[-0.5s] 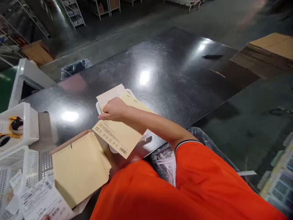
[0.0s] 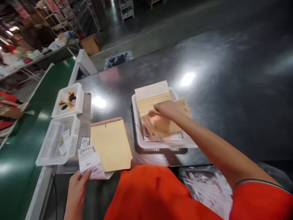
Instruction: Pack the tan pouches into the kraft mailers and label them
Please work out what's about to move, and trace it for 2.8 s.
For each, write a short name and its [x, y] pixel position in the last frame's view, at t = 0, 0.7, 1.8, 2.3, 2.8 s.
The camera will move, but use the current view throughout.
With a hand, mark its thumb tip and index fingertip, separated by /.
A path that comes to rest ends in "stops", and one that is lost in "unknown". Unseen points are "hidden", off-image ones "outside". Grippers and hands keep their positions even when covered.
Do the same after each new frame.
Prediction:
tan printed pouch: [166, 121] [157, 123] [152, 129] stops
strip of shipping labels: [91, 163] [80, 164] [90, 182] [73, 195] [94, 179]
white shipping label: hidden hidden hidden [102, 138] [106, 155]
left hand: [90, 169]/[91, 166] [76, 180]/[83, 173] [90, 176]/[98, 178] [71, 192]/[74, 196] [95, 173]/[96, 178]
right hand: [150, 111]/[157, 111] [144, 119]/[149, 118] [86, 180]/[86, 180] [104, 146]/[101, 142] [100, 152]/[99, 140]

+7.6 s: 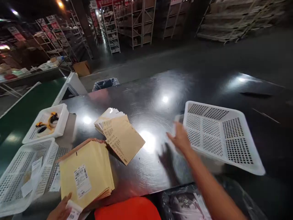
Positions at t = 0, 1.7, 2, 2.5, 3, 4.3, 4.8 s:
strip of shipping labels: [73, 211] [69, 212] [71, 209] [65, 211] outside outside outside
kraft mailer: [83, 176] [152, 166] [142, 160] stops
kraft mailer: hidden [99, 172] [108, 167] [104, 168] [80, 177] stops
white shipping label: [82, 180] [151, 168] [144, 162] stops
white paper slip with barcode: hidden hidden hidden hidden hidden [95, 204] outside
left hand: [70, 206]/[73, 198] [67, 202]/[73, 198] [67, 202]/[73, 200] [61, 204]/[71, 194] outside/[49, 213] [73, 203]/[69, 217] outside
right hand: [166, 133]/[170, 124] [163, 165]/[166, 162] [126, 162]/[131, 153] [106, 165]/[114, 153] [92, 167]/[96, 156] [157, 191]/[156, 191] [48, 201]/[53, 206]

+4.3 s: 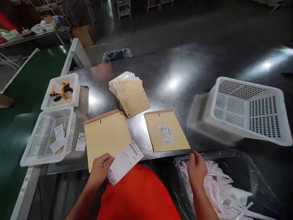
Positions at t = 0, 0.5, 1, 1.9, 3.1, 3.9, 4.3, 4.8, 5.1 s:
strip of shipping labels: [114, 174] [83, 194] [89, 190] [101, 182] [95, 189] [98, 178] [101, 164] [111, 168] [113, 173]
kraft mailer: [106, 139] [106, 139] [106, 139] [106, 139] [106, 139] [106, 139] [162, 124] [161, 130] [161, 130]
white paper slip with barcode: [126, 161] [104, 173] [59, 141] stops
white shipping label: hidden hidden hidden hidden [101, 141] [109, 143] [163, 128] [164, 134] [164, 134]
left hand: [113, 157]/[110, 166] [80, 179]/[79, 191] unknown
right hand: [186, 154]/[182, 154] [91, 154]/[95, 158] [40, 168]/[43, 156] [97, 181]/[95, 178] [107, 154]/[103, 152] [103, 163]/[99, 157] [164, 142]/[158, 139] [109, 164]/[109, 164] [113, 153]/[114, 156]

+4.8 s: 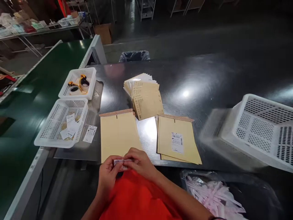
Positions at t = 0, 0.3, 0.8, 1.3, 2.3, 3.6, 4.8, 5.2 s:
strip of shipping labels: [123, 164] [123, 170] [115, 163] [121, 177] [123, 159] [121, 171] [125, 163] [123, 157]
kraft mailer: [119, 134] [119, 134] [119, 134] [119, 134] hidden [173, 136] [173, 136] hidden
kraft mailer: hidden hidden hidden hidden [119, 135] [119, 135] [149, 114] [175, 136]
white shipping label: hidden hidden hidden [120, 141] hidden [167, 141] hidden hidden
white shipping label: hidden hidden hidden hidden hidden [118, 143] hidden [173, 141]
left hand: [122, 161]/[121, 157] [118, 159]/[117, 169] [117, 161]/[118, 163] [125, 190]/[125, 188] [118, 169]/[122, 165] [120, 178]/[123, 177] [117, 169]/[121, 166] [118, 167]/[123, 161]
right hand: [122, 160]/[121, 161] [125, 150]/[125, 154] [118, 157]/[120, 159] [118, 128]/[119, 127] unknown

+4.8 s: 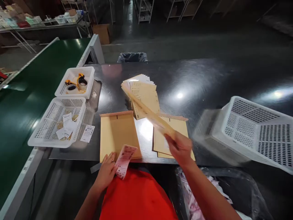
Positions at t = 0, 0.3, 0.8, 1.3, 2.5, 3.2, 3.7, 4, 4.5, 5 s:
strip of shipping labels: [125, 161] [122, 156] [118, 158] [120, 169] [119, 156] [121, 155] [120, 168] [109, 160] [108, 160] [122, 170]
kraft mailer: [149, 113] [172, 135] [165, 138] [165, 138] [165, 138] hidden hidden hidden hidden hidden
kraft mailer: [119, 136] [119, 136] [119, 136] [119, 136] [169, 119] [174, 137] stops
white shipping label: hidden hidden hidden [120, 142] [171, 124] [172, 140] stops
left hand: [117, 167]/[121, 165] [118, 165]/[122, 160] [121, 161]/[120, 153] [119, 175]/[121, 178] [116, 163]/[118, 159] [120, 159]/[116, 148] [119, 179]/[123, 178] [108, 164]/[112, 164] [105, 169]/[110, 167] [114, 174]/[118, 173]
right hand: [161, 138]/[154, 129] [164, 151]/[163, 147] [123, 157]/[122, 159] [117, 128]/[118, 129] [181, 147]/[175, 139] [124, 152]/[123, 154] [117, 127]/[118, 128] [113, 145]/[109, 136] [120, 162]/[115, 152] [122, 150]/[119, 148]

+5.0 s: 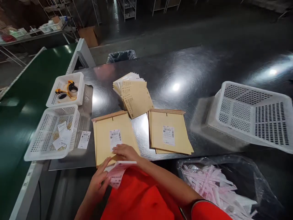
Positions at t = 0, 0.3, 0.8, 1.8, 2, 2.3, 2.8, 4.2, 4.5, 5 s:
strip of shipping labels: [118, 174] [119, 159] [115, 156] [116, 162] [119, 161] [124, 177] [106, 155] [112, 160] [115, 162] [106, 162]
kraft mailer: [114, 137] [124, 134] [151, 132] [171, 135] [171, 135] [171, 135] [171, 135] hidden hidden hidden
white shipping label: [115, 139] [124, 136] [155, 133] [171, 137] [171, 137] [171, 137] [171, 137] hidden hidden hidden
white shipping label: hidden hidden hidden hidden hidden [115, 142] [114, 144] [170, 139] stops
left hand: [109, 179]/[114, 177] [114, 167]/[118, 165] [111, 162]/[113, 161] [116, 157]/[114, 158] [114, 155]/[113, 163] [121, 187]/[124, 188] [104, 163]/[107, 162] [114, 158]/[114, 154] [112, 163]/[116, 166] [103, 163]/[106, 162]
right hand: [117, 153]/[114, 151] [129, 154]/[126, 139] [167, 146]/[157, 141] [120, 158]/[117, 159] [118, 147]/[117, 150] [113, 130]/[112, 132] [111, 144]/[109, 133] [117, 155]/[116, 157] [112, 132]/[112, 134] [109, 149]/[103, 141]

